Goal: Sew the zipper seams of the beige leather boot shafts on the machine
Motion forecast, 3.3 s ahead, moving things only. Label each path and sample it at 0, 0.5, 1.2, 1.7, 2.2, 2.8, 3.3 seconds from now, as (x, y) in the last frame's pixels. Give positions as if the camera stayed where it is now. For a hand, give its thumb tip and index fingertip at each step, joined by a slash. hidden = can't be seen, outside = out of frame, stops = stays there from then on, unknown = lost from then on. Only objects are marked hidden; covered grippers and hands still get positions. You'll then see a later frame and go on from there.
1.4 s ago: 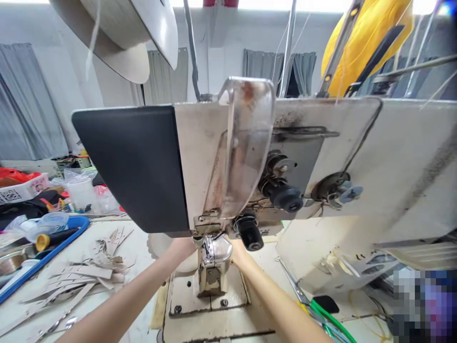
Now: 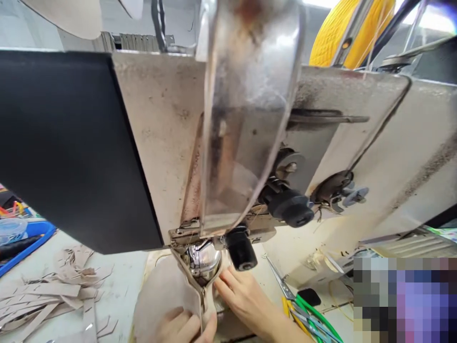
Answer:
beige leather boot shaft with zipper: (175, 297) (176, 312) (173, 336) (175, 341) outside outside outside
right hand: (227, 277)/(217, 282) (221, 310)/(210, 297) (201, 308)/(200, 287) (198, 309)/(195, 312) (187, 308)/(186, 311) (187, 305)/(185, 318) (186, 305)/(184, 301)

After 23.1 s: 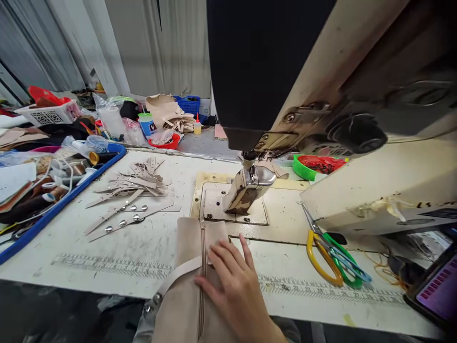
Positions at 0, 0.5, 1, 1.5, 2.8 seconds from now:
beige leather boot shaft with zipper: (196, 284) (203, 272) (203, 271) (203, 267) (203, 265)
right hand: (201, 272)/(205, 249) (234, 276)/(217, 265) (240, 281)/(223, 272) (242, 283)/(225, 273) (219, 263)/(208, 256)

